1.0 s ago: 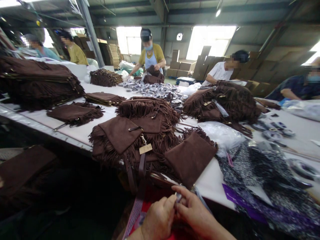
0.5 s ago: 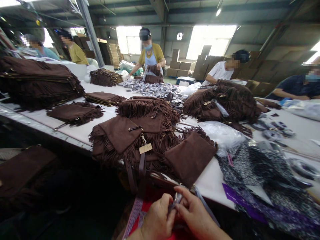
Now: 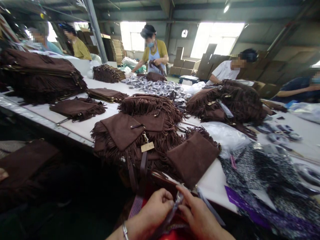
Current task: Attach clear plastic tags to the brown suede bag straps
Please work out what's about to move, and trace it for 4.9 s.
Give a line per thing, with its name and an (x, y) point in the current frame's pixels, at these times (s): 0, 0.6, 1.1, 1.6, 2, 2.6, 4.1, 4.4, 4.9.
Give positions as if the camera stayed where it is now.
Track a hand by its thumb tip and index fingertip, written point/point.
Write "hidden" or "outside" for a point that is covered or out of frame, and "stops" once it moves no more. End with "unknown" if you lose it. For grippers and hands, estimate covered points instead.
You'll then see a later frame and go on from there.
brown suede strap with metal clasp: (170, 215) (169, 214) (169, 214) (170, 213) (170, 213) (168, 216) (173, 209) (177, 210) (179, 211)
left hand: (175, 203)/(173, 201) (177, 193)/(175, 197) (175, 195)/(172, 199) (172, 192)/(171, 198) (174, 193)/(172, 198) (178, 198)/(175, 191) (177, 207)/(181, 209) (179, 208)/(178, 218) (184, 205)/(178, 218)
right hand: (183, 206)/(175, 189) (182, 205)/(174, 190) (182, 204)/(175, 190) (182, 206)/(175, 190) (182, 205)/(175, 190) (180, 206)/(175, 199) (184, 206)/(177, 193) (184, 210)/(179, 193) (183, 209)/(182, 189)

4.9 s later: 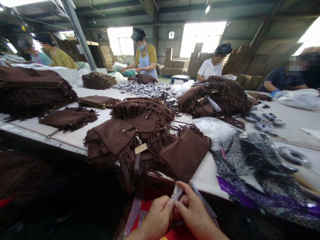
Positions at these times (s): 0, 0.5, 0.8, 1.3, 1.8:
brown suede strap with metal clasp: (173, 205) (165, 206) (168, 209) (166, 206) (170, 204)
left hand: (176, 199)/(172, 212) (170, 192)/(171, 202) (172, 194)/(172, 210) (167, 190)/(170, 208) (177, 203)/(176, 217)
right hand: (176, 203)/(176, 185) (178, 198)/(178, 206) (172, 197)/(172, 204) (173, 199)/(170, 203) (174, 200)/(176, 207)

